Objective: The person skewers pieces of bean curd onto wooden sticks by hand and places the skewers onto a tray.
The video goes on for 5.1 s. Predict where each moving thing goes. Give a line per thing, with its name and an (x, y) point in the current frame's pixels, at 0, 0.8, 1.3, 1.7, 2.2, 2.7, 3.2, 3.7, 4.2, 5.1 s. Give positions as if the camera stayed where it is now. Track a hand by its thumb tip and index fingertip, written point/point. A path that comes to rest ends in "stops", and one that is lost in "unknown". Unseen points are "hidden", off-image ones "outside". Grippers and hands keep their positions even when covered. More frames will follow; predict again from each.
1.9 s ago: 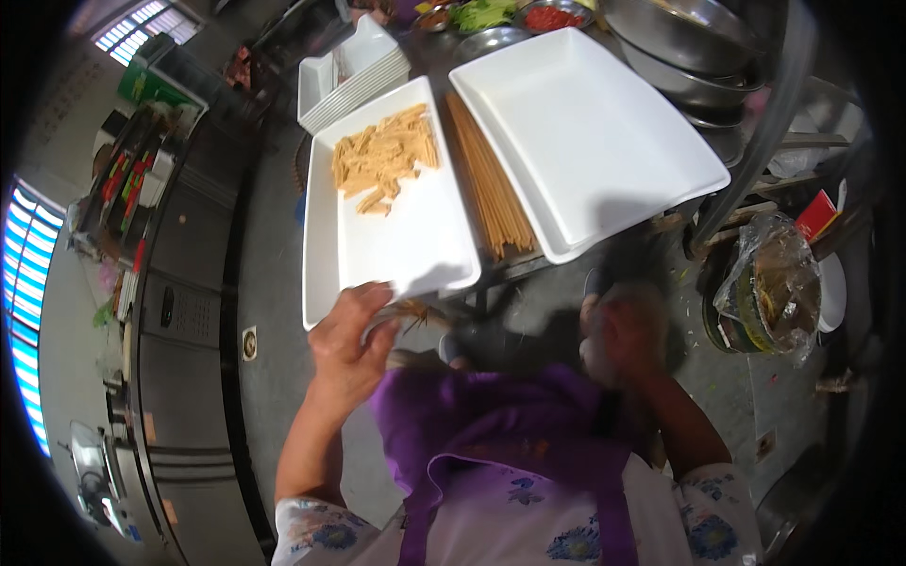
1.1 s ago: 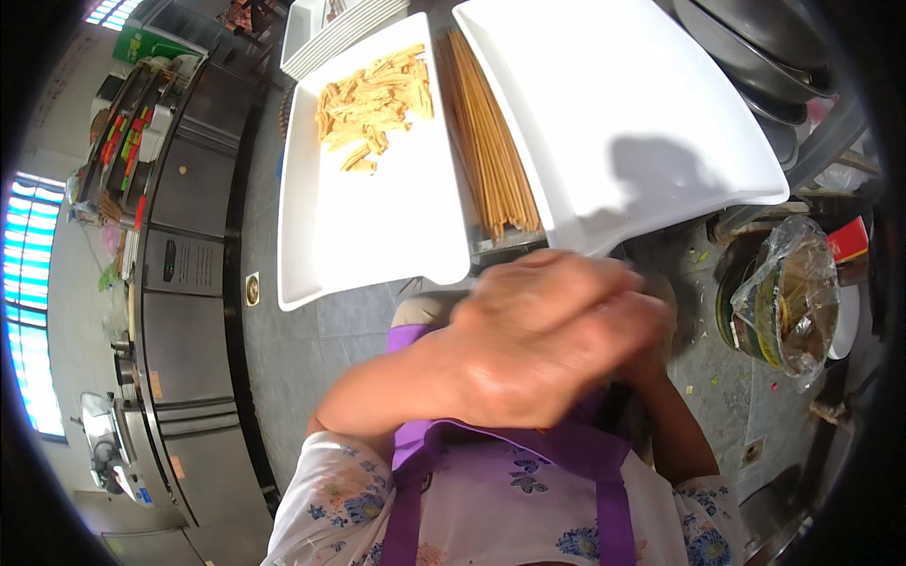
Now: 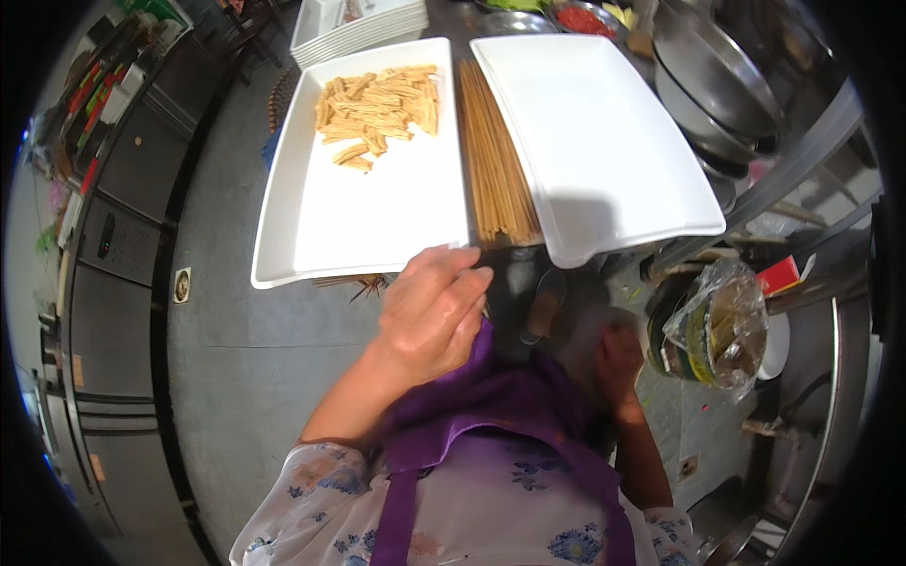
white tray of bean curd: (368, 170) (371, 161) (373, 171) (374, 170) (370, 173) (337, 184) stops
bunch of wooden skewers: hidden hidden hidden (503, 156) (515, 178) (528, 173) (525, 187) (559, 217) (511, 230) (486, 264)
pile of bean curd pieces: (375, 110) (367, 107) (356, 118) (354, 115) (350, 122) stops
left hand: (471, 290)/(480, 268) (291, 264)/(278, 233) (291, 274)/(278, 244) (289, 274)/(275, 244) (292, 270)/(280, 244) (280, 319)/(261, 296) (488, 320)/(497, 313) (501, 266)/(506, 278) (496, 309)/(517, 253) (509, 344)/(517, 329)
right hand: (603, 344)/(605, 331) (503, 186)/(502, 158) (510, 175)/(513, 175) (504, 177)/(502, 171) (516, 214)/(530, 174) (533, 244)/(542, 192) (533, 268)/(547, 215) (562, 351)/(572, 292) (541, 393)/(541, 337) (473, 395)/(464, 366)

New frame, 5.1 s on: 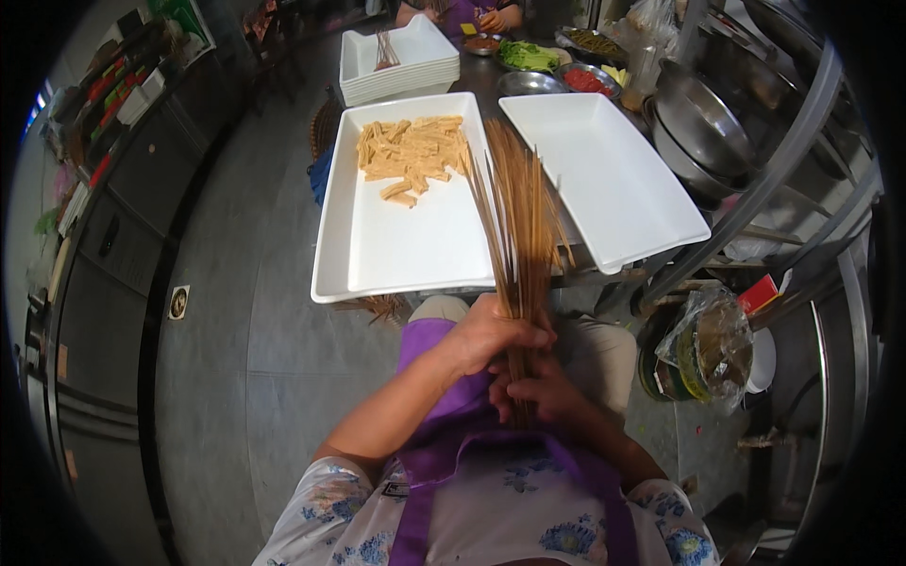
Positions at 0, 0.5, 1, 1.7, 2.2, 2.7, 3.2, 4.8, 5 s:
bunch of wooden skewers: (521, 276) (577, 304) (595, 296) (613, 304) (613, 324) (626, 319) (623, 312) (632, 314) (632, 316)
pile of bean curd pieces: (411, 153) (412, 153) (412, 153) (423, 159) (416, 172) (410, 198) (411, 199) (425, 211) (428, 208)
left hand: (544, 337)/(548, 327) (454, 290)/(450, 258) (444, 295)/(453, 273) (423, 128)/(418, 120) (446, 127)/(428, 132) (400, 119)/(393, 122) (381, 148)/(378, 145) (437, 166)/(431, 164) (409, 168)/(409, 163)
right hand: (508, 392)/(496, 369) (536, 400)/(531, 381) (563, 384)/(560, 366) (583, 390)/(583, 372) (580, 400)/(581, 385) (588, 397)/(592, 379) (595, 386)/(596, 374) stops

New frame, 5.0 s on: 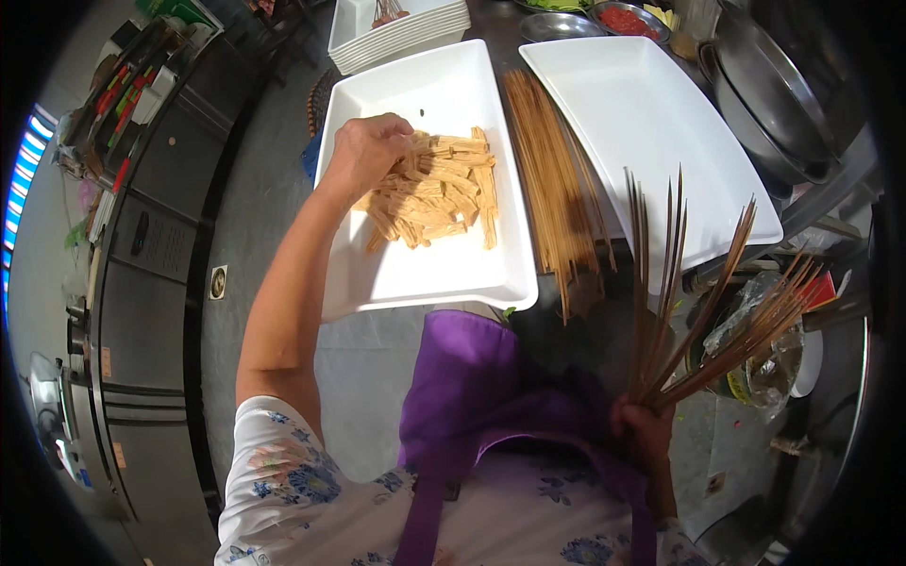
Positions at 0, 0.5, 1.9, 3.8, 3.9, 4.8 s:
bunch of wooden skewers: (679, 323) (678, 334) (618, 306) (576, 311) (577, 310) (561, 319)
pile of bean curd pieces: (432, 191) (410, 181) stops
bean curd piece: hidden hidden (420, 212) (429, 239) stops
left hand: (408, 143)/(409, 136) (441, 161)/(445, 155) (404, 221)/(421, 189) (413, 255)/(412, 241) stops
right hand: (623, 409)/(628, 390) (611, 425)/(617, 400) (577, 406)/(576, 405) (569, 412)/(567, 409) (568, 412)/(566, 408) (553, 414)/(554, 403)

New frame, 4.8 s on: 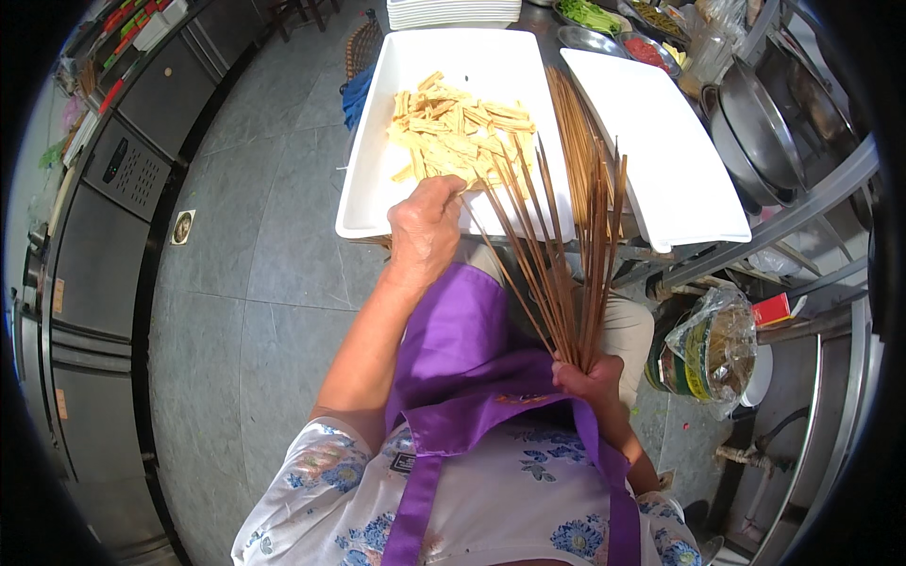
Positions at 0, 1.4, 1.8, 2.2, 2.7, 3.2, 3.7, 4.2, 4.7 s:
bunch of wooden skewers: (569, 276) (531, 211) (533, 208) (533, 203) (560, 192) (620, 245) (715, 171) (684, 129) (682, 195)
bean curd piece: (467, 184) (475, 195) (480, 197) (479, 194) (496, 194) (479, 171) (621, 87) (621, 99) (616, 99)
left hand: (447, 199)/(457, 184) (463, 208)/(477, 191) (464, 209)/(478, 194) (464, 208)/(478, 190) (486, 206)/(498, 187) (458, 169)/(452, 144) (458, 150)/(466, 140) (446, 156)/(441, 150) (436, 116)/(441, 113)
right hand: (557, 364)/(556, 355) (532, 310)/(532, 310) (531, 308)/(530, 307) (527, 304)/(523, 301) (535, 276)/(532, 276) (596, 330)/(595, 327) (694, 249)/(693, 249) (682, 187)/(678, 189) (636, 272)/(635, 271)

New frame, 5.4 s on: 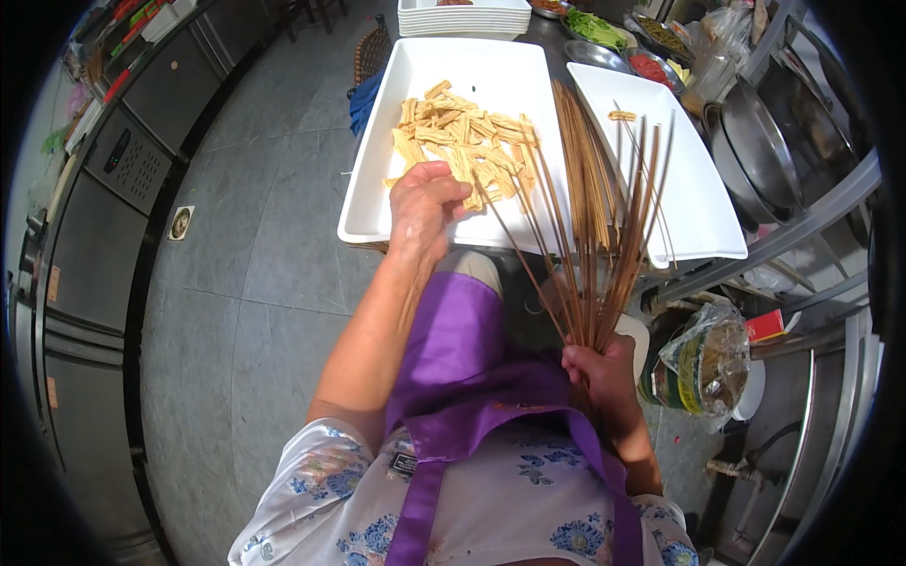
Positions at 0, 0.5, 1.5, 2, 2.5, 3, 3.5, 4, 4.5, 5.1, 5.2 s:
bunch of wooden skewers: (596, 262) (583, 265) (588, 251) (695, 219) (697, 163) (716, 170) (606, 250) (588, 259) (582, 263) (572, 262) (572, 263)
bean curd piece: (467, 187) (460, 176) (491, 188) (586, 106) (623, 116) stops
bean curd piece: hidden hidden hidden hidden hidden (484, 131) (478, 173) (477, 182) (480, 181) (486, 194) (486, 194)
left hand: (463, 185)/(452, 166) (455, 191)/(451, 172) (473, 201)/(477, 182) (480, 148)/(475, 133) (495, 164)/(498, 163) (481, 142)/(477, 133) (474, 181)/(471, 162) (474, 187)/(474, 171) (467, 198)/(472, 186) stops
right hand: (570, 348)/(568, 344) (566, 352)/(563, 350) (565, 342)/(563, 342) (668, 291)/(665, 293) (687, 216)/(683, 216) (687, 225)/(685, 228) (575, 328)/(574, 329) (561, 338)/(561, 342) (561, 342)/(562, 343) (552, 348)/(554, 345) (552, 347)/(553, 345)

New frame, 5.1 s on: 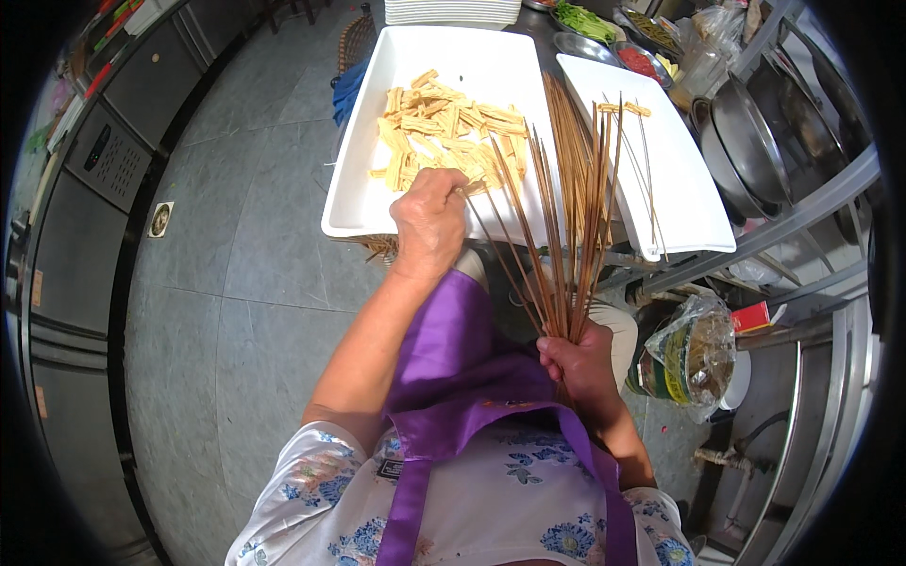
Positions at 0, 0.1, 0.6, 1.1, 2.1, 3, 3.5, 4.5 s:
bunch of wooden skewers: (563, 255) (563, 256) (582, 251) (689, 203) (707, 236) (575, 255) (574, 257) (703, 204)
bean curd piece: (474, 185) (474, 185) (483, 170) (597, 95) (624, 103) stops
bean curd piece: hidden hidden hidden hidden hidden (478, 180) (484, 178) (602, 95)
left hand: (452, 192)/(457, 181) (453, 192)/(458, 181) (462, 176)/(469, 161) (488, 168)/(487, 163) (479, 174)/(475, 170) (479, 185)/(471, 171) (475, 197)/(476, 183) (514, 146)/(507, 144)
right hand: (544, 342)/(546, 339) (543, 341)/(544, 339) (556, 329)/(556, 333) (665, 270)/(665, 268) (655, 290)/(655, 291) (561, 330)/(558, 331) (560, 333)/(556, 331) (678, 269)/(676, 265)

